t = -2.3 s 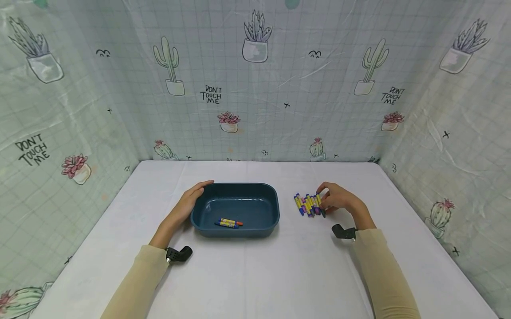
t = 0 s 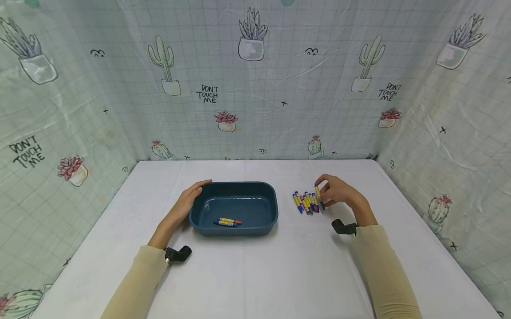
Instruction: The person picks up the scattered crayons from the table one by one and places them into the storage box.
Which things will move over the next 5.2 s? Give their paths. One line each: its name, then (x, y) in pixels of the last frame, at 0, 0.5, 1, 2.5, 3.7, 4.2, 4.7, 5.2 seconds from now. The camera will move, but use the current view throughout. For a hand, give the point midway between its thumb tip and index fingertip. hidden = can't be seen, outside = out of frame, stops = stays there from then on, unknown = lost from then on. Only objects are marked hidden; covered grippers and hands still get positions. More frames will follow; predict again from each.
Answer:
black crayon with yellow wrapper: (319, 197) (320, 196) (319, 195) (311, 192) (292, 181) (284, 178) (275, 176) (263, 176)
right hand: (316, 193) (316, 191) (315, 191) (307, 188) (286, 178) (278, 174) (269, 173) (257, 174)

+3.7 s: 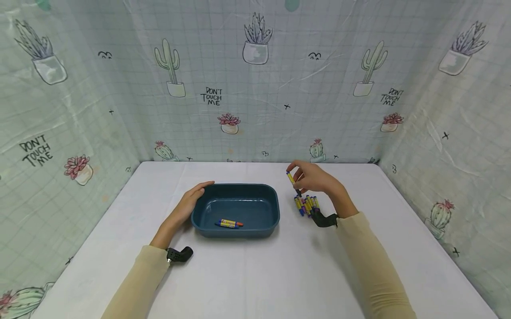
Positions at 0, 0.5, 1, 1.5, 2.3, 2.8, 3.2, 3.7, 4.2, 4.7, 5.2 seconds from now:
black crayon with yellow wrapper: (294, 183) (286, 180) (278, 178) (266, 178) (243, 190) (235, 198) (232, 206) (232, 212) stops
right hand: (289, 180) (280, 177) (271, 175) (260, 176) (238, 190) (230, 198) (226, 205) (227, 213) stops

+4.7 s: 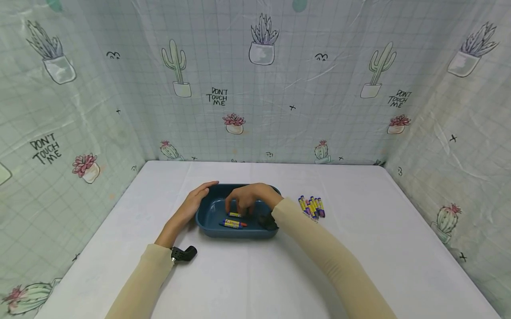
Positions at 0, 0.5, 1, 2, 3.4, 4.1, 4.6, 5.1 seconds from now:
right hand: (231, 215) (230, 216) (228, 217) (230, 214) (261, 190) (295, 187) (316, 194) (319, 201)

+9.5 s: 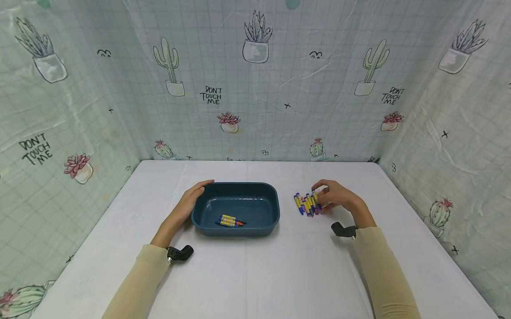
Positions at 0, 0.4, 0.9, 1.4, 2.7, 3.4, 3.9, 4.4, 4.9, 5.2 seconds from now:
purple crayon with yellow wrapper: (316, 200) (314, 198) (307, 193) (294, 185) (261, 185) (240, 197) (235, 204) (233, 210) stops
right hand: (312, 195) (310, 193) (304, 190) (290, 183) (256, 185) (235, 197) (229, 205) (228, 211) stops

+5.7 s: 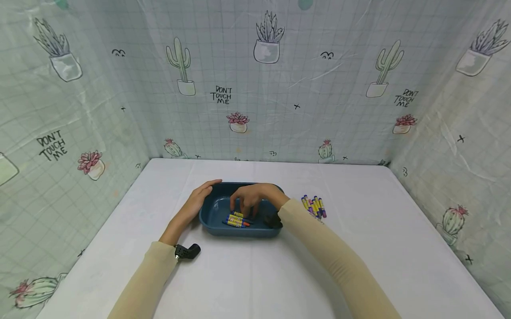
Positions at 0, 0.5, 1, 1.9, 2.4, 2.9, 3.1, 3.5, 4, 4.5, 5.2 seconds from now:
right hand: (235, 214) (236, 215) (236, 214) (255, 196) (276, 187) (304, 186) (314, 191) (319, 198) (321, 203) stops

